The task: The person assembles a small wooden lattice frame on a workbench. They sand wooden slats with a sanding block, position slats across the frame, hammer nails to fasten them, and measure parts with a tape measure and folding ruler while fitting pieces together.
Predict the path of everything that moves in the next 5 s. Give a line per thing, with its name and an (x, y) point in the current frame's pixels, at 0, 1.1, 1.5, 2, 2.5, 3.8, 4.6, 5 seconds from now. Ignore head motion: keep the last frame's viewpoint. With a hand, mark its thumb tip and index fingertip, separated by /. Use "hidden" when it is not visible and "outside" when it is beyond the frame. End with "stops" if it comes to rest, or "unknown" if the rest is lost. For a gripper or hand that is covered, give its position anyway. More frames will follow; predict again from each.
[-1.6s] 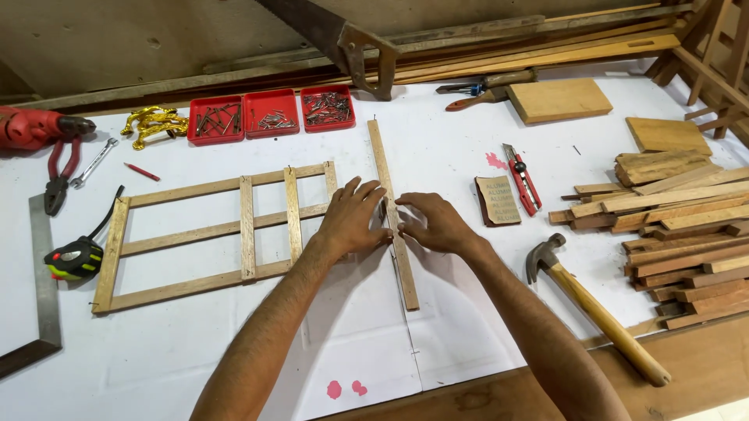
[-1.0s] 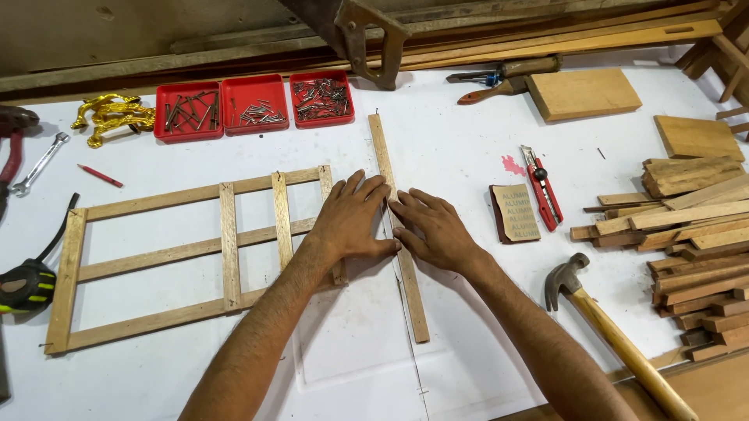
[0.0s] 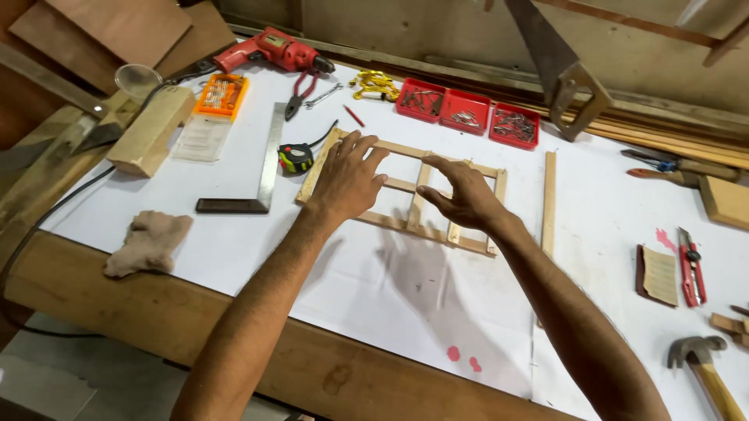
black and green tape measure: (295, 158) (308, 134) (432, 138) (592, 208) (583, 236) (595, 256) (622, 271) (631, 307)
left hand: (384, 179)/(384, 152) (321, 156)/(301, 114) (450, 164)/(430, 115) (608, 241)/(601, 175) (608, 271)/(582, 218) (544, 237)/(539, 235) (596, 248)/(594, 239) (564, 259)/(532, 251)
right hand: (419, 192)/(424, 160) (340, 145)/(346, 121) (457, 141)/(464, 118) (661, 181)/(705, 158) (590, 241)/(580, 227) (582, 252)/(576, 254) (606, 272)/(617, 246) (612, 307)/(633, 289)

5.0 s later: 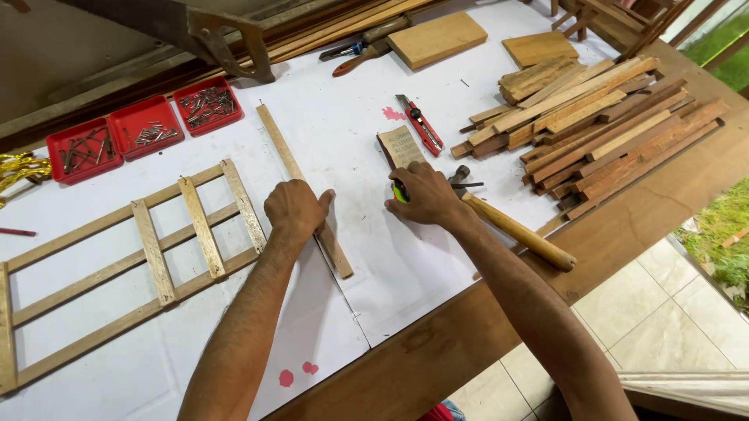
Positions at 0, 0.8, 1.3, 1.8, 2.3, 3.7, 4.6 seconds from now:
long wooden slat: (304, 189) (228, 221) (140, 270) (145, 272) (147, 289) stops
black and green tape measure: (404, 191) (408, 194) (408, 194) (408, 194) (408, 194) (362, 182) (62, 321)
left hand: (332, 196)/(303, 212) (208, 247)/(188, 243) (95, 301)/(93, 287) (96, 306)/(99, 286) (193, 215)/(185, 196) (331, 181)/(336, 172) (13, 346)/(24, 339)
right hand: (388, 207)/(393, 177) (254, 219)/(238, 207) (172, 264)/(156, 254) (171, 272)/(161, 254) (273, 223)/(259, 197) (352, 213)/(356, 168) outside/(30, 333)

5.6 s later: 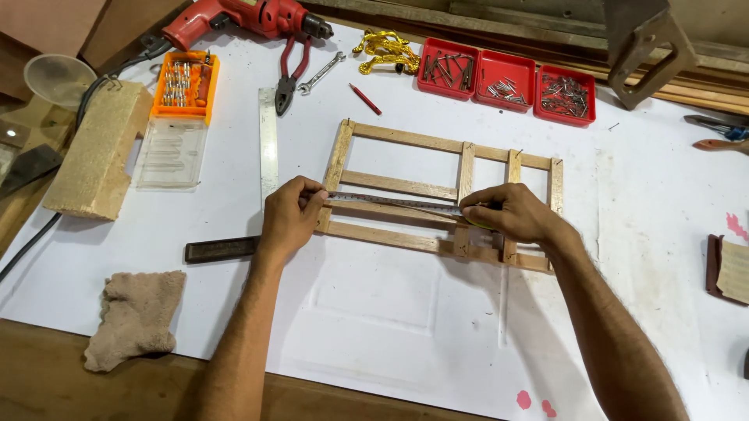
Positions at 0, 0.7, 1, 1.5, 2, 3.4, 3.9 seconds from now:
black and green tape measure: (485, 214) (503, 229) (598, 246) (634, 256) (626, 257) (728, 301) (718, 262)
left hand: (326, 193)/(321, 193) (347, 185)/(341, 188) (443, 205)/(432, 206) (477, 218)/(465, 214) (473, 217)/(462, 214) (748, 289)/(747, 258) (700, 270)/(733, 257)
right hand: (470, 213)/(465, 206) (488, 228)/(484, 218) (588, 247)/(579, 235) (622, 260)/(620, 239) (616, 259)/(613, 239) (739, 330)/outside (727, 268)/outside

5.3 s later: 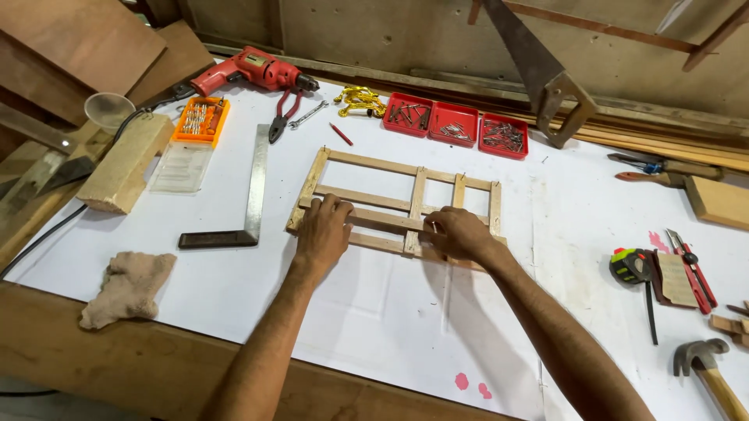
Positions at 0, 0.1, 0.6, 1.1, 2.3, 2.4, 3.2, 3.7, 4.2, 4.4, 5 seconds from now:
long wooden slat: (400, 222) (400, 221) (425, 204) (544, 216) (548, 251) stops
folded sandpaper: (674, 280) (674, 280) (674, 280) (674, 280) (674, 280) (674, 280) (674, 280) (674, 280) (670, 281) (661, 280) (696, 266)
left hand: (351, 228)/(349, 212) (355, 223)/(350, 210) (396, 190)/(389, 159) (552, 215)/(543, 167) (557, 244)/(541, 224) (556, 243)/(541, 224) (554, 242)/(538, 215) (615, 249)/(602, 222) (664, 270)/(655, 249) (660, 267)/(651, 243) (712, 250)/(701, 246)
right hand: (423, 235)/(429, 228) (421, 235)/(429, 228) (453, 246)/(460, 232) (541, 248)/(558, 223) (553, 261)/(556, 244) (554, 258)/(553, 244) (548, 256)/(550, 242) (630, 272)/(639, 258) (688, 303)/(700, 303) (683, 301)/(697, 303) (716, 289)/(730, 284)

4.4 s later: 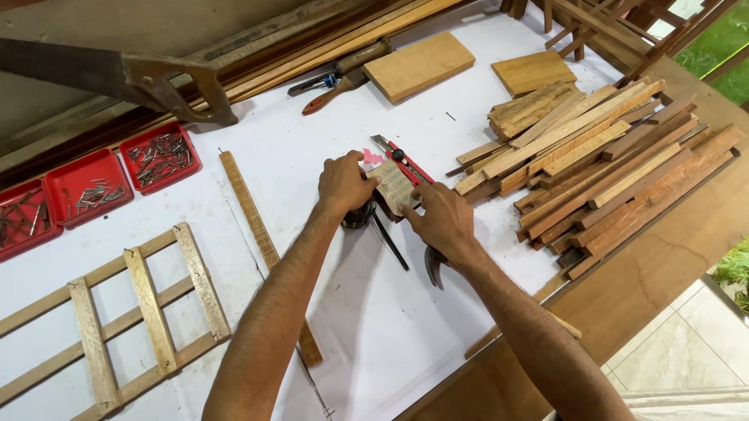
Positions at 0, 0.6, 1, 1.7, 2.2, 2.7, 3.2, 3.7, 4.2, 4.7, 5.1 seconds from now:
folded sandpaper: (392, 188) (383, 177) (304, 218) (278, 302) (267, 263) (243, 210) (249, 219) (270, 272) (245, 223) (248, 224) (280, 272)
left hand: (379, 182)/(362, 160) (365, 165)/(364, 160) (271, 219)/(278, 196) (285, 347)/(278, 308) (260, 289)/(264, 266) (231, 236)/(243, 217) (231, 249)/(239, 226) (262, 299)/(268, 270) (240, 248)/(246, 222) (244, 242)/(245, 218) (273, 297)/(284, 273)
right hand: (402, 209)/(417, 198) (395, 198)/(411, 176) (331, 234)/(323, 219) (302, 314)/(283, 304) (287, 283)/(270, 267) (264, 226)/(249, 212) (286, 223)/(253, 218) (290, 294)/(267, 272) (270, 239)/(245, 219) (283, 221)/(246, 219) (304, 296)/(283, 276)

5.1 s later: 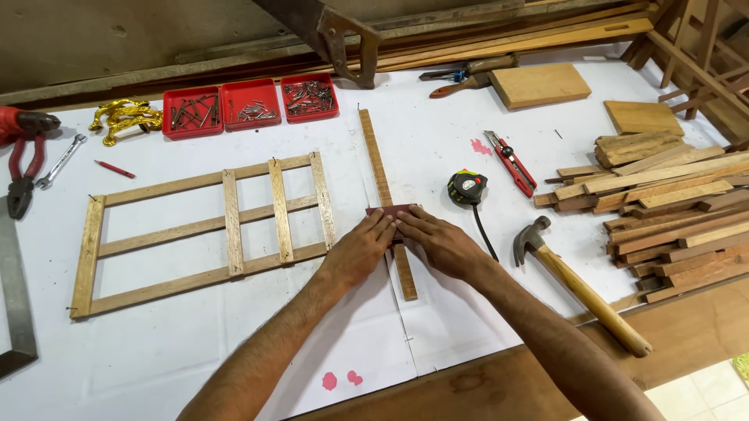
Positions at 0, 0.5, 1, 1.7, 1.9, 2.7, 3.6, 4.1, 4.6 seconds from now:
folded sandpaper: (393, 219) (381, 189) (379, 139) (346, 154) (267, 171) outside outside outside outside
left hand: (377, 240)/(391, 223) (361, 208)/(380, 189) (366, 146)/(377, 132) (304, 135)/(296, 126) (188, 178)/(173, 174) outside outside (116, 228)/(94, 238) (360, 199)/(347, 194)
right hand: (410, 244)/(398, 221) (395, 207)/(385, 186) (395, 145)/(379, 132) (355, 133)/(347, 123) (264, 140)/(270, 145) outside outside (149, 201)/(113, 192) (389, 176)/(390, 162)

